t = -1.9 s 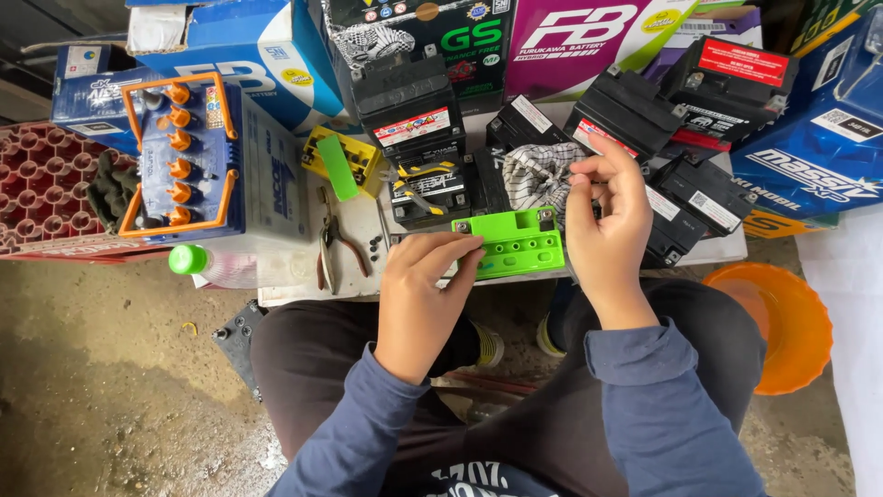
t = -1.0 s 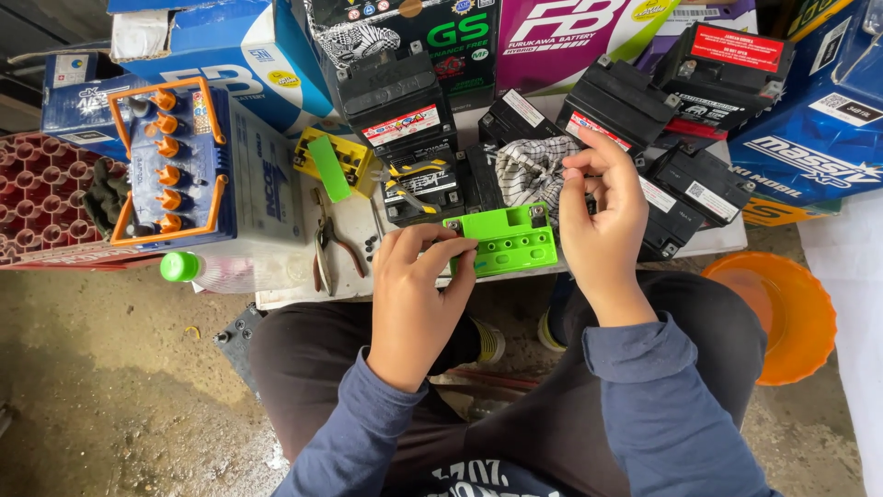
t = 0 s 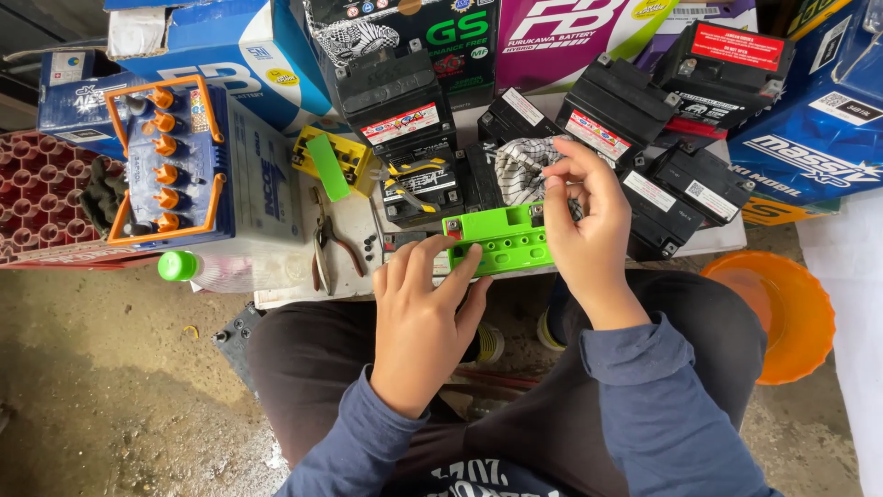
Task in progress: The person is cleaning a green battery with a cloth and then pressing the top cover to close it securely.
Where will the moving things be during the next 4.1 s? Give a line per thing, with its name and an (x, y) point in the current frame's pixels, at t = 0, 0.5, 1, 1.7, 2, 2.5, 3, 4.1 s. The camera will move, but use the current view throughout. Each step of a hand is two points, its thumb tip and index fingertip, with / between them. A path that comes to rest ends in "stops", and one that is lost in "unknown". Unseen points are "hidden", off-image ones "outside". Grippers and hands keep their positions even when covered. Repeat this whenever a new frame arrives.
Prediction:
small black rubber cap: (370, 255) (370, 255) (365, 256) (392, 250) (492, 243) stops
left hand: (484, 276)/(477, 252) (495, 288)/(474, 246) (371, 274)/(362, 249) (394, 266)/(397, 251) (484, 250)/(492, 245) (488, 250)/(492, 243) (502, 266)/(497, 249) (363, 249)/(356, 231)
right hand: (556, 179)/(560, 142) (557, 178)/(558, 142) (553, 177)/(555, 137) (559, 178)/(561, 140) (562, 179)/(565, 141) (562, 177)/(566, 140) (560, 179)/(562, 141) (555, 180)/(530, 158)

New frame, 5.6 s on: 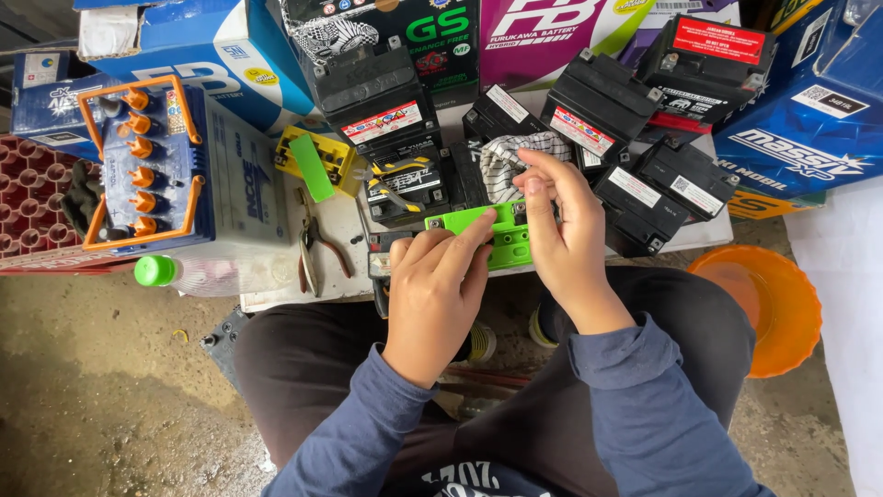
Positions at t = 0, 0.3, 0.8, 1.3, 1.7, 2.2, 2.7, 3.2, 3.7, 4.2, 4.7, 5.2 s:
small black rubber cap: (353, 240) (353, 240) (353, 240) (353, 240) (353, 240) (350, 242) (355, 238) (514, 236) stops
left hand: (480, 246)/(493, 214) (482, 244)/(497, 213) (486, 253)/(508, 217) (493, 256)/(508, 213) (353, 257)/(340, 231) (352, 250)/(350, 227) (355, 251)/(348, 228) (497, 244)/(512, 236) (500, 238)/(507, 233) (504, 251)/(512, 241) (503, 255)/(515, 247) (434, 256)/(442, 223)
right hand: (533, 179)/(518, 152) (533, 179)/(518, 153) (533, 181)/(519, 152) (535, 182)/(518, 156) (535, 181)/(517, 156) (533, 181)/(515, 156) (540, 180)/(522, 155) (559, 177)/(535, 151) (556, 175)/(534, 149) stops

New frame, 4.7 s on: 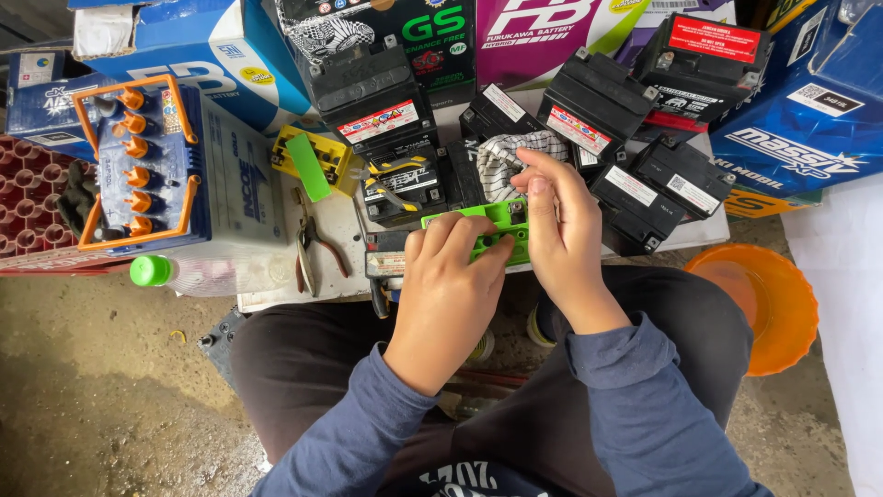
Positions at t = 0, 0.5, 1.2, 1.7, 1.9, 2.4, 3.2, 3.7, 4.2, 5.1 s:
small black rubber cap: hidden hidden (357, 241) (373, 237) (485, 253) (527, 231) stops
left hand: (497, 254)/(509, 246) (429, 255)/(436, 222) (353, 247)/(356, 236) (367, 248)/(369, 235) (476, 266)/(480, 252) (518, 234)/(526, 231) (528, 246)/(527, 234) (532, 250)/(533, 240) (525, 248)/(523, 236) (322, 210)/(294, 186)
right hand: (540, 181)/(519, 155) (544, 177)/(520, 154) (546, 179)/(518, 154) (559, 179)/(522, 154) (562, 179)/(523, 152) (577, 174)/(536, 145) (568, 173)/(530, 148) (580, 171)/(519, 163) (580, 168)/(524, 161) (570, 157)/(537, 150)

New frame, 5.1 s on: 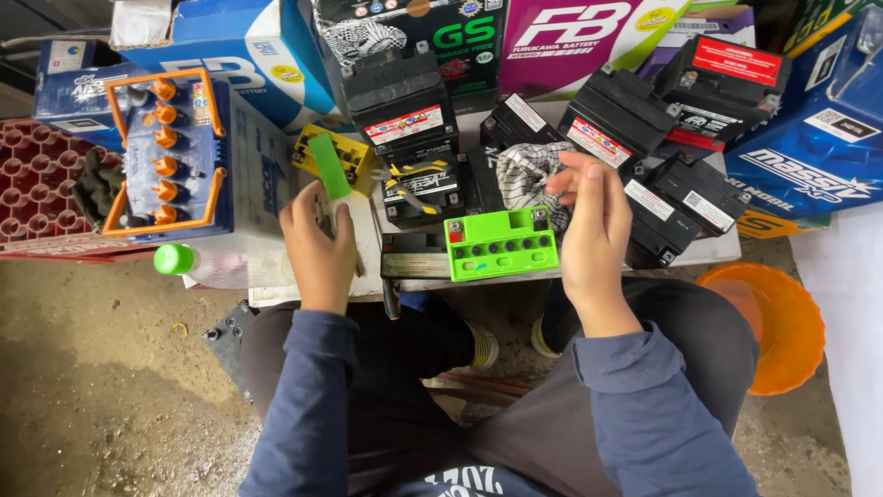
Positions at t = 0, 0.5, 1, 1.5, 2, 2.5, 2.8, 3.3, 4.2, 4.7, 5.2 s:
green battery cover strip with black label: (328, 166) (326, 165) (379, 206) (481, 317) (491, 305) (490, 296) (492, 290) (478, 317) (494, 260) stops
left hand: (341, 209)/(315, 184) (332, 192)/(305, 183) (361, 256)/(352, 233) (433, 341)/(452, 333) (451, 320)/(453, 287) (467, 324)/(451, 278) (445, 306)/(425, 254) (472, 324)/(495, 291) (448, 281)/(447, 244) (447, 273)/(448, 249) (449, 270)/(451, 249)
right hand: (595, 168)/(562, 160) (592, 168)/(563, 158) (578, 210)/(576, 185) (532, 326)/(530, 276) (537, 313)/(544, 281) (502, 341)/(517, 343) (523, 327)/(536, 290) (516, 325)/(526, 297) (533, 265)/(547, 235) (529, 258)/(546, 223) (542, 236)/(552, 216)

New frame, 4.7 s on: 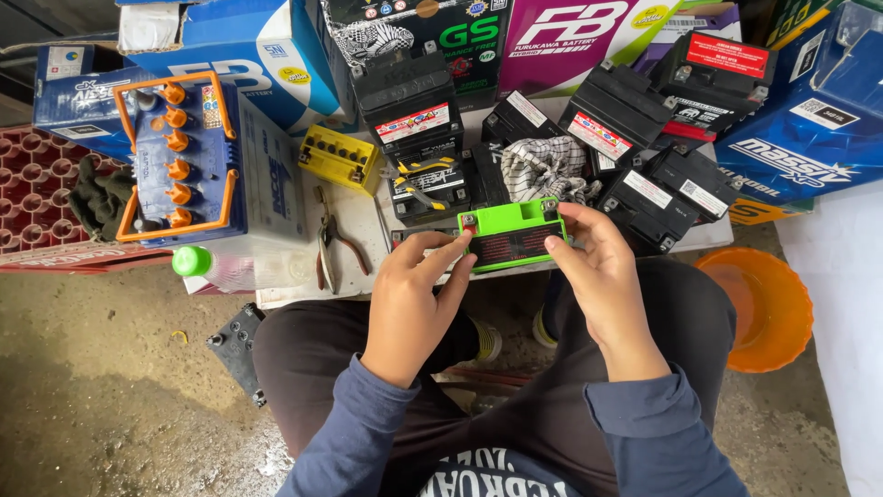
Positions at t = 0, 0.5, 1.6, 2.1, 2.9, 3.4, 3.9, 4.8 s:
left hand: (468, 259)/(469, 235) (469, 257)/(471, 236) (478, 255)/(461, 230) (477, 238)/(457, 214) (505, 226)/(474, 208) (506, 228)/(478, 207) (508, 228)/(484, 206) (479, 237)/(474, 199)
right hand: (544, 243)/(558, 208) (556, 221)/(564, 202) (559, 232)/(566, 213) (555, 227)/(568, 196) (553, 224)/(555, 191) (553, 227)/(549, 182) (549, 221)/(546, 189) (559, 236)/(550, 188)

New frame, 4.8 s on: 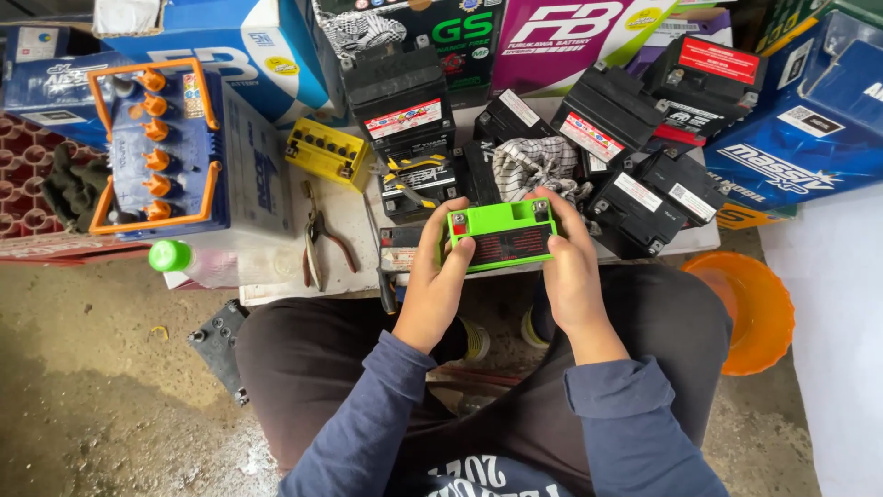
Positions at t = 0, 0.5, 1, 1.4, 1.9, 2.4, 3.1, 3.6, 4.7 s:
green battery: (502, 235) (501, 234) (504, 247) (494, 307) (414, 295) (377, 275) (293, 155) (289, 137) (295, 122)
green battery cover strip with black label: (504, 246) (503, 244) (510, 260) (513, 317) (430, 294) (392, 270) (299, 141) (295, 121) (301, 108)
left hand: (467, 239)/(464, 200) (461, 240)/(458, 190) (498, 293)/(460, 221) (443, 320)/(456, 233) (406, 305)/(373, 240) (372, 280)/(339, 229) (279, 146)/(288, 146) (251, 105)/(281, 120) (324, 175)/(272, 152)
right hand: (548, 240)/(540, 191) (543, 226)/(538, 190) (588, 212)/(524, 203) (539, 218)/(470, 246) (397, 228)/(387, 188) (361, 242)/(381, 196) (324, 219)/(298, 129) (307, 191)/(304, 112) (355, 190)/(329, 143)

